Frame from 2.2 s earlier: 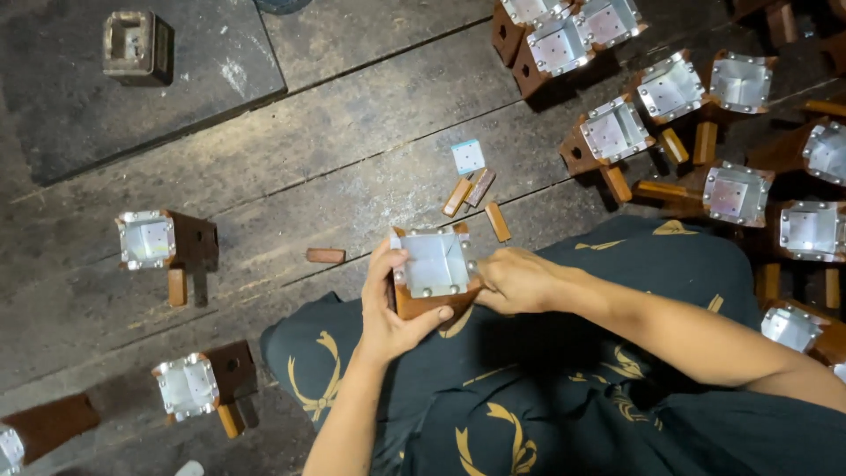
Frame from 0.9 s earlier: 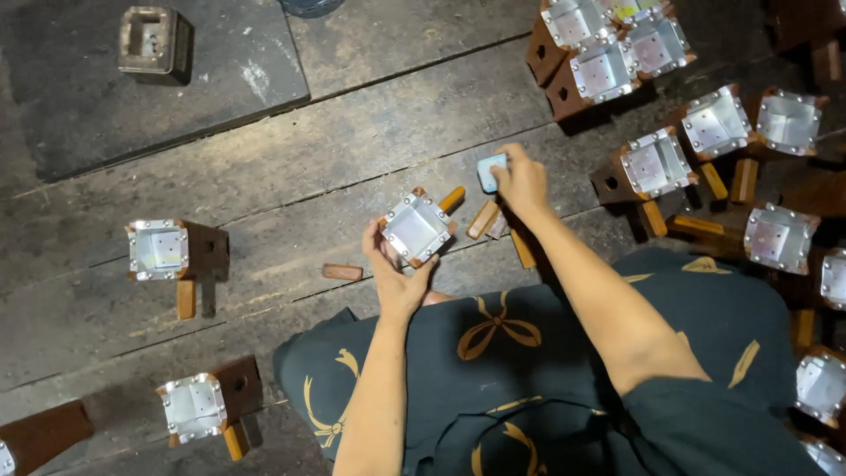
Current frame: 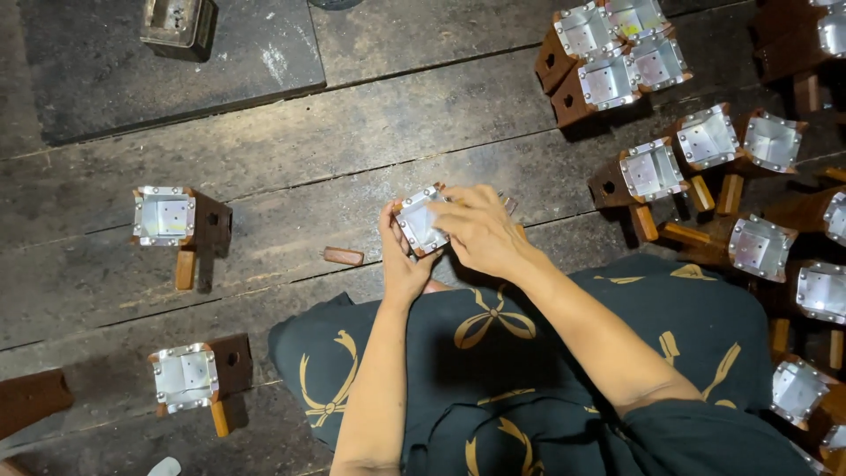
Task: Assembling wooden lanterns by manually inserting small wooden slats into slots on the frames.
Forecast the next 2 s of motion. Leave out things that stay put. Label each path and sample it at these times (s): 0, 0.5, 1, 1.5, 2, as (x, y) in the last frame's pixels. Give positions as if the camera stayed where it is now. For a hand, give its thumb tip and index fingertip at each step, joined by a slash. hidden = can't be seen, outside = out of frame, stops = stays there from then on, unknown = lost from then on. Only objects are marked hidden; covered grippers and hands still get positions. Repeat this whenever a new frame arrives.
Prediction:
wooden lantern frame with metal top: (422, 221) (422, 218) (423, 221) (422, 219) (446, 194)
left hand: (444, 252)/(392, 201) (439, 254)/(387, 202) (435, 251)/(390, 204) (441, 252)/(388, 205) (433, 213)/(376, 187)
right hand: (450, 234)/(437, 227) (430, 230)/(440, 215) (438, 222)/(429, 211) (454, 233)/(453, 220) (569, 319)/(565, 319)

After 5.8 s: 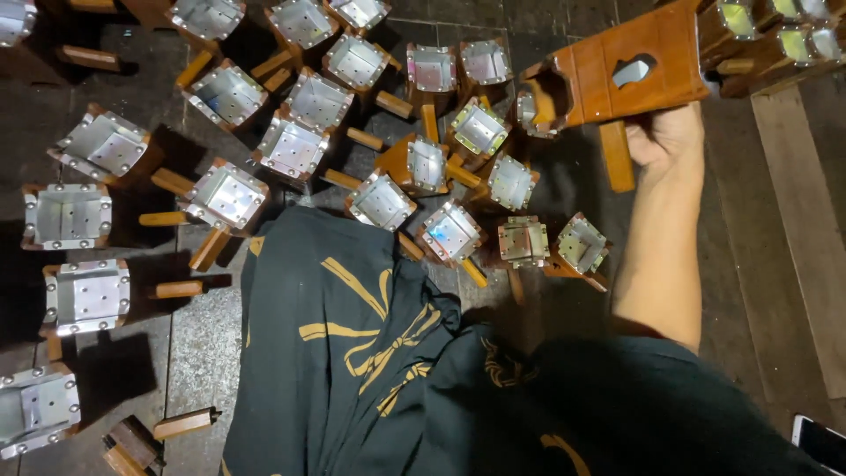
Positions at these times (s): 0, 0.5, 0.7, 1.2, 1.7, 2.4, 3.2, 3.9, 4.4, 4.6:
wooden lantern frame with metal top: (621, 73) (570, 65) (511, 76) (207, 207) outside outside outside outside stops
right hand: (640, 69)/(651, 62) (558, 83)/(575, 79) (525, 98)/(544, 93) (252, 152)/(219, 155) outside outside outside outside (11, 326)/(45, 280) (9, 294)/(14, 274)

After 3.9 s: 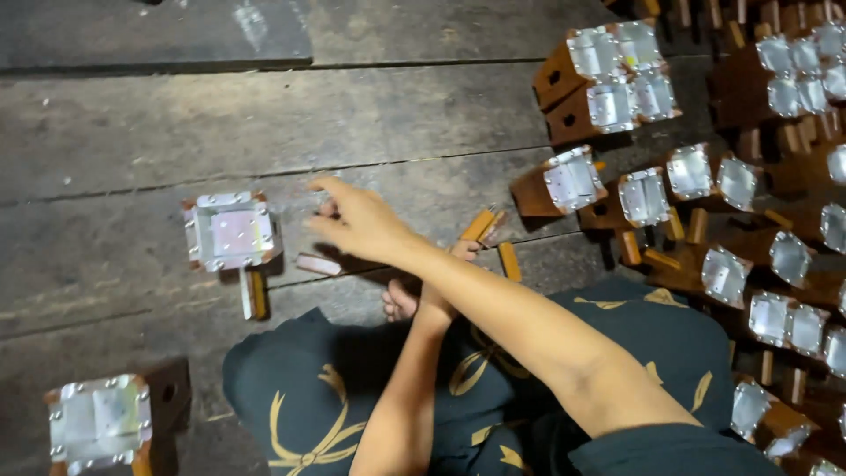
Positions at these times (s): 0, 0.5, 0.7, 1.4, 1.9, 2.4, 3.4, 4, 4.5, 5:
wooden lantern frame with metal top: (598, 110) (598, 110) (610, 109) (481, 190) (456, 209) (434, 235) (423, 234) (429, 232) (426, 235) (434, 234)
short wooden handle peg: (509, 260) (509, 260) (509, 260) (507, 262) (506, 263) (517, 265) (493, 270) (468, 259) (448, 261) (455, 258)
short wooden handle peg: (319, 264) (319, 264) (329, 257) (369, 229) stops
left hand: (475, 261)/(470, 244) (418, 248)/(399, 228) (383, 244)/(338, 236) (385, 228)/(365, 214) (477, 241)/(458, 228) (463, 253)/(421, 249) (443, 252)/(378, 204) (446, 245)/(395, 190) (438, 241)/(398, 206) (457, 243)/(414, 210)
right hand: (309, 224)/(309, 189) (569, 132)/(608, 149) (594, 129)/(612, 131) (482, 221)/(484, 212) (522, 250)/(513, 235) (518, 269)/(525, 243) (488, 277)/(492, 258) (464, 268)/(472, 248) (448, 271)/(450, 255) (451, 259)/(456, 238)

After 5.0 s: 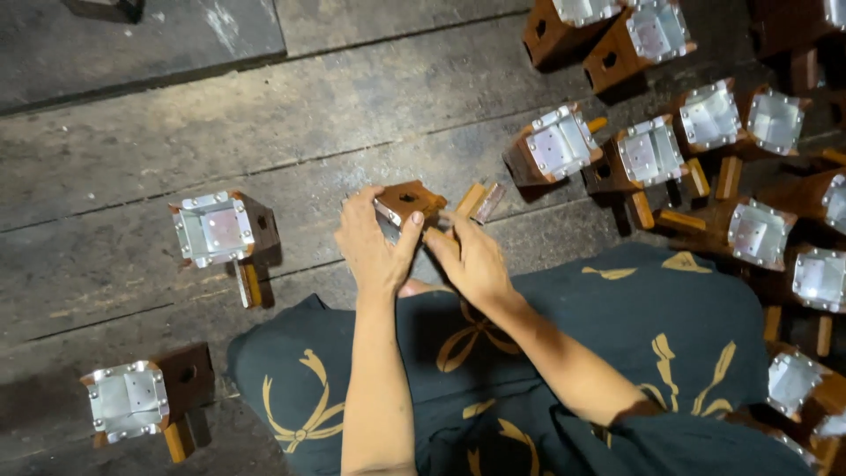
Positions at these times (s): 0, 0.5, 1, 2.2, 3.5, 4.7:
left hand: (427, 218)/(383, 188) (428, 214)/(386, 186) (420, 211)/(385, 185) (424, 214)/(392, 186) (411, 212)/(399, 183) (426, 214)/(406, 185)
right hand: (428, 234)/(437, 213) (432, 227)/(431, 251) (437, 235)/(445, 221) (433, 254)/(445, 225) (434, 242)/(438, 236) (439, 242)/(449, 245)

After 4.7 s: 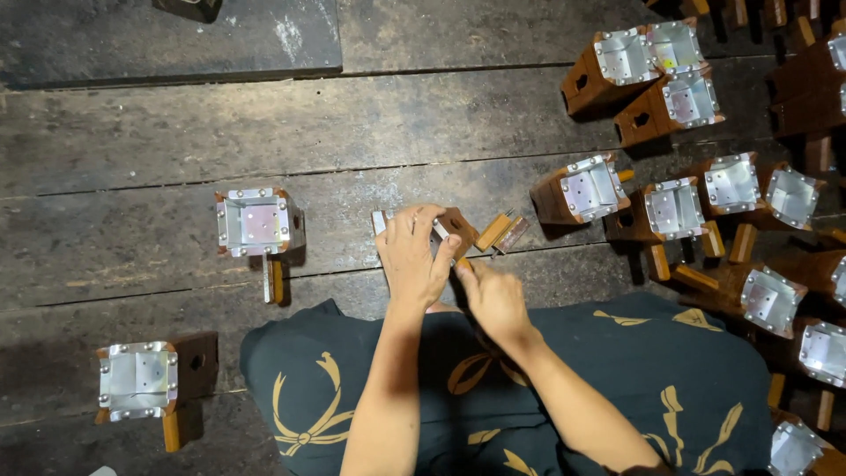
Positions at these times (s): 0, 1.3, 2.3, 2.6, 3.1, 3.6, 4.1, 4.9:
wooden lantern frame with metal top: (449, 231) (440, 229) (460, 273) (483, 321) (471, 273) (460, 258) (465, 265) (493, 314)
short wooden handle peg: (464, 266) (467, 258) (481, 250) (484, 254) (488, 260) (487, 241) (489, 257) (501, 304)
left hand: (462, 240)/(444, 210) (467, 241)/(424, 199) (468, 240)/(458, 232) (476, 254)/(481, 249) (451, 234)/(451, 236) (433, 226)/(429, 232) (433, 231)/(431, 237) (486, 250)/(483, 245)
right hand: (461, 268)/(469, 272) (456, 262)/(471, 274) (510, 245)/(484, 260) (456, 339)/(443, 324) (490, 234)/(462, 238) (465, 250)/(470, 230) (502, 246)/(485, 220) (469, 332)/(453, 318)

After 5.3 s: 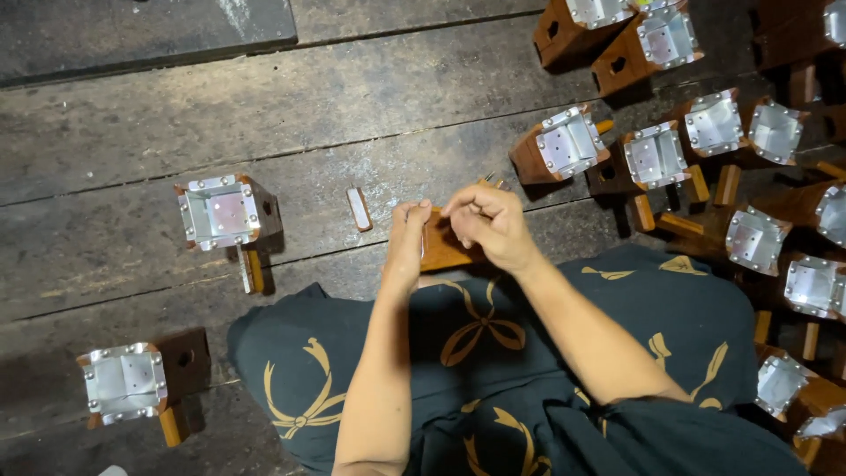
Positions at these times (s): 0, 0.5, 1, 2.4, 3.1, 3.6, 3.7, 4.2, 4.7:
wooden lantern frame with metal top: (449, 241) (441, 235) (460, 250) (429, 223) (417, 210) (450, 194) (449, 200) (442, 198) (423, 183)
short wooden handle peg: (465, 222) (458, 218) (459, 233) (418, 213) hidden hidden hidden hidden (451, 220)
left hand: (427, 202)/(422, 207) (416, 198)/(413, 202) (449, 198)/(452, 197) (379, 195)/(412, 199) (452, 212)/(420, 176) (481, 206)/(448, 165) (479, 205)/(447, 169) (476, 205)/(441, 165) (365, 176)/(380, 162)
right hand: (451, 218)/(447, 213) (433, 218)/(427, 202) (454, 253)/(429, 205) (484, 171)/(465, 166) (452, 255)/(473, 254) (456, 253)/(460, 238) (450, 253)/(453, 237) (454, 242)/(454, 219) (452, 222)/(447, 219)

